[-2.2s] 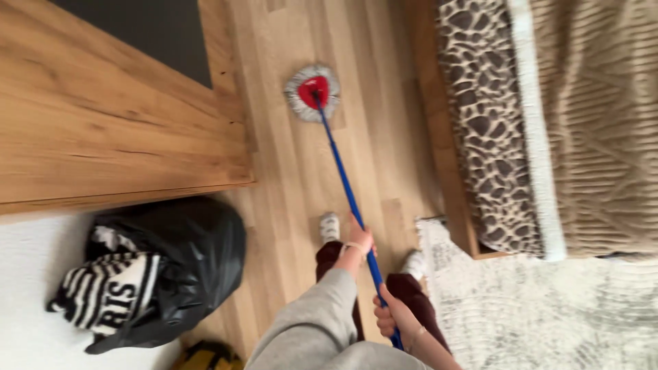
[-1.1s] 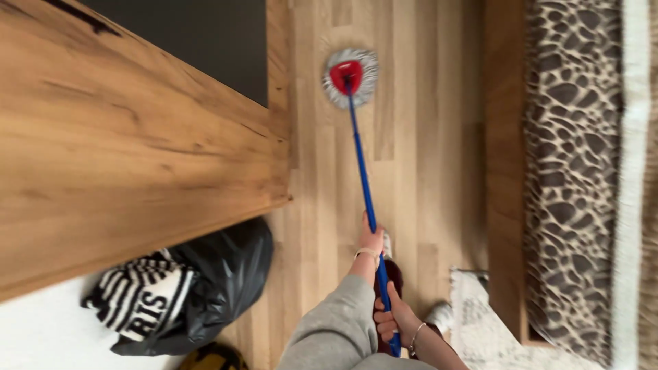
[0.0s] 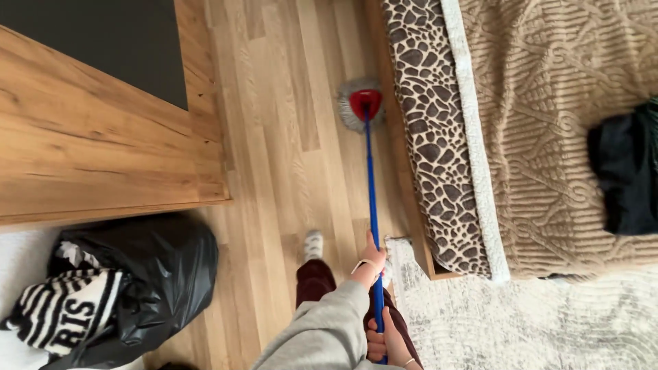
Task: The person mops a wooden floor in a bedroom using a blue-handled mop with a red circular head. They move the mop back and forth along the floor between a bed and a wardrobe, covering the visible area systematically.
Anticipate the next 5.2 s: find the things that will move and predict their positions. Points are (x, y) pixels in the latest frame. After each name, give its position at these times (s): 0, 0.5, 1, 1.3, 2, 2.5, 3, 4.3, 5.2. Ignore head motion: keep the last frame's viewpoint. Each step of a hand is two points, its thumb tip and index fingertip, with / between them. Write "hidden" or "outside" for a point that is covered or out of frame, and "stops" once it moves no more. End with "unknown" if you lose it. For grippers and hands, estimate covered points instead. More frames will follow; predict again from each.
blue-handled mop with red head: (372, 200) (352, 213) (256, 217) (263, 225) (380, 238) (301, 221) (250, 229) (297, 212) (342, 217)
left hand: (379, 247)/(367, 230) (359, 256)/(358, 241) (281, 254)/(276, 247) (286, 259)/(274, 247) (380, 281)/(370, 261) (315, 262)/(308, 246) (270, 263)/(260, 250) (315, 252)/(311, 240) (357, 267)/(342, 248)
right hand: (384, 306)/(374, 328) (362, 309)/(352, 336) (286, 304)/(281, 334) (291, 315)/(289, 339) (374, 343)/(363, 367) (305, 319)/(301, 347) (270, 323)/(269, 343) (307, 295)/(305, 319) (359, 309)/(352, 328)

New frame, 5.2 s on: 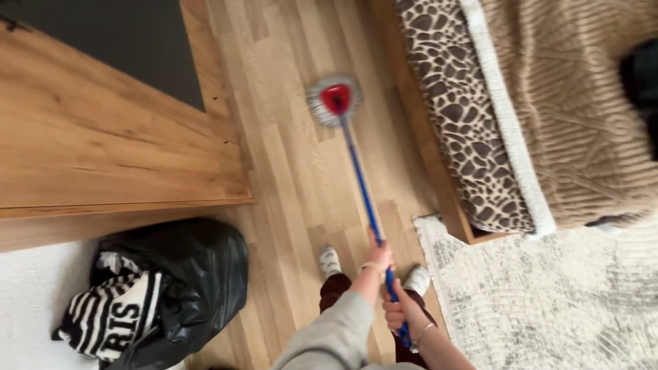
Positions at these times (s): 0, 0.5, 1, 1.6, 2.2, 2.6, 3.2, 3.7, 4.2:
blue-handled mop with red head: (365, 193) (395, 181) (283, 154) (318, 172) (397, 190) (333, 194) (292, 218) (410, 228) (365, 222)
left hand: (386, 241)/(368, 226) (402, 233)/(390, 213) (305, 198)/(294, 186) (342, 216)/(331, 204) (402, 245)/(389, 225) (353, 245)/(339, 229) (320, 260)/(301, 248) (418, 283)/(405, 261) (380, 280)/(366, 260)
right hand: (394, 279)/(390, 298) (398, 265)/(392, 288) (303, 223)/(303, 246) (352, 247)/(350, 268) (400, 281)/(398, 305) (351, 277)/(353, 302) (328, 295)/(329, 318) (423, 326)/(418, 350) (384, 317)/(384, 345)

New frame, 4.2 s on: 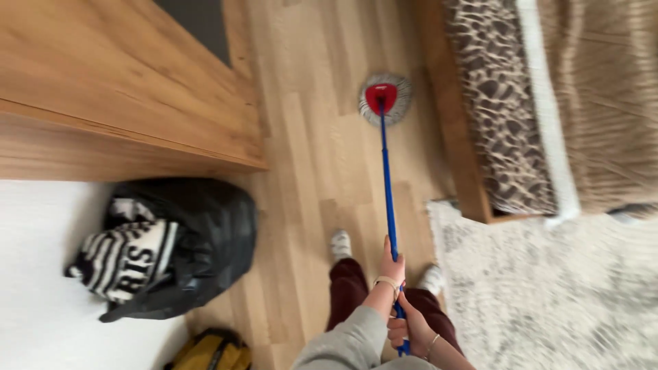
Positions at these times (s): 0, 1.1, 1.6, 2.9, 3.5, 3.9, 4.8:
blue-handled mop with red head: (389, 198) (404, 216) (434, 216) (401, 224) (428, 237) (351, 226) (393, 234)
left hand: (398, 256)/(385, 236) (418, 275)/(400, 253) (439, 285)/(426, 259) (410, 283)/(396, 259) (427, 294)/(417, 269) (365, 276)/(354, 258) (416, 283)/(394, 263)
right hand: (400, 291)/(399, 317) (428, 314)/(422, 338) (436, 321)/(434, 348) (413, 323)/(410, 344) (418, 333)/(415, 355) (358, 318)/(361, 341) (426, 328)/(426, 349)

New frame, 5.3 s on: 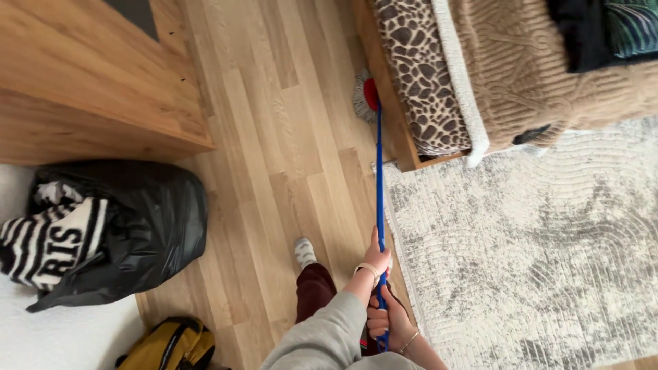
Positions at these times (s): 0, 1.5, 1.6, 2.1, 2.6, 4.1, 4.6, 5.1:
blue-handled mop with red head: (379, 193) (368, 192) (386, 192) (344, 188) (244, 189) (398, 87) (270, 101) (235, 103)
left hand: (386, 249)/(373, 226) (380, 247)/(365, 224) (393, 246)/(379, 223) (359, 239)/(345, 220) (286, 212)/(278, 201) (416, 115)/(405, 114) (325, 122)/(309, 122) (296, 125)/(279, 124)
right hand: (383, 286)/(379, 306) (383, 286)/(380, 303) (393, 286)/(388, 302) (355, 278)/(356, 297) (277, 237)/(280, 262) (437, 121)/(447, 144) (284, 80)/(310, 119) (216, 90)/(250, 124)

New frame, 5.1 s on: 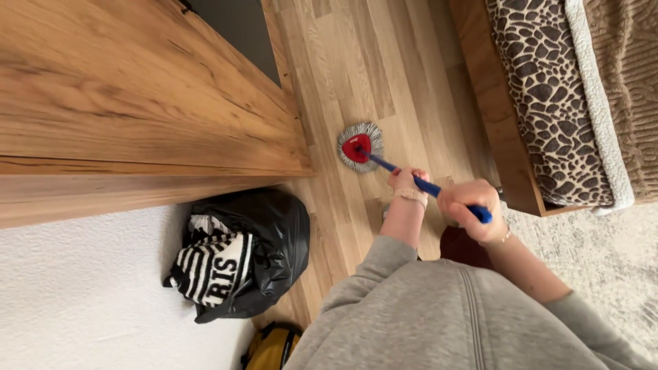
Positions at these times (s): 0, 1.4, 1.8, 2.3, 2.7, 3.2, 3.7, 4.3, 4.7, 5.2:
blue-handled mop with red head: (390, 168) (528, 157) (458, 157) (355, 153) (384, 138) (504, 118) (419, 128) (349, 158) (447, 158) (524, 168)
left hand: (417, 170)/(398, 167) (517, 174)/(504, 167) (460, 170)/(444, 169) (361, 162)/(354, 168) (383, 150)/(375, 154) (489, 144)/(475, 142) (424, 146)/(410, 144) (358, 170)/(350, 173) (449, 169)/(431, 165) (518, 180)/(499, 171)
right hand: (448, 204)/(463, 224) (618, 226)/(620, 252) (512, 226)/(526, 244) (378, 208)/(395, 216) (436, 170)/(446, 186) (567, 173)/(572, 194) (452, 194)/(466, 204) (380, 230)/(391, 232) (530, 228)/(533, 242) (609, 248)/(612, 268)

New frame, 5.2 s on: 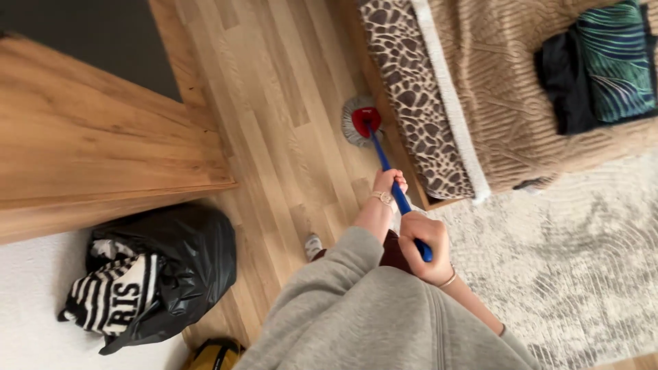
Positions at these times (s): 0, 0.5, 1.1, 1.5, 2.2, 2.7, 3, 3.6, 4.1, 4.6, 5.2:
blue-handled mop with red head: (385, 164) (269, 196) (285, 191) (399, 180) (284, 177) (245, 169) (317, 136) (358, 111) (223, 143) (251, 132) (372, 123)
left hand: (404, 174)/(390, 166) (304, 194)/(291, 191) (314, 192)/(297, 185) (414, 190)/(397, 176) (312, 176)/(305, 180) (272, 173)/(268, 178) (333, 151)/(326, 154) (372, 135)/(360, 132) (264, 156)/(254, 153) (285, 150)/(272, 145) (393, 151)/(385, 141)
right hand: (401, 232)/(408, 249) (265, 272)/(281, 283) (298, 256)/(309, 270) (426, 265)/(431, 283) (285, 252)/(304, 258) (243, 221)/(261, 228) (330, 197)/(343, 206) (342, 182)/(352, 190) (214, 196)/(231, 204) (246, 187)/(262, 195) (379, 182)/(389, 203)

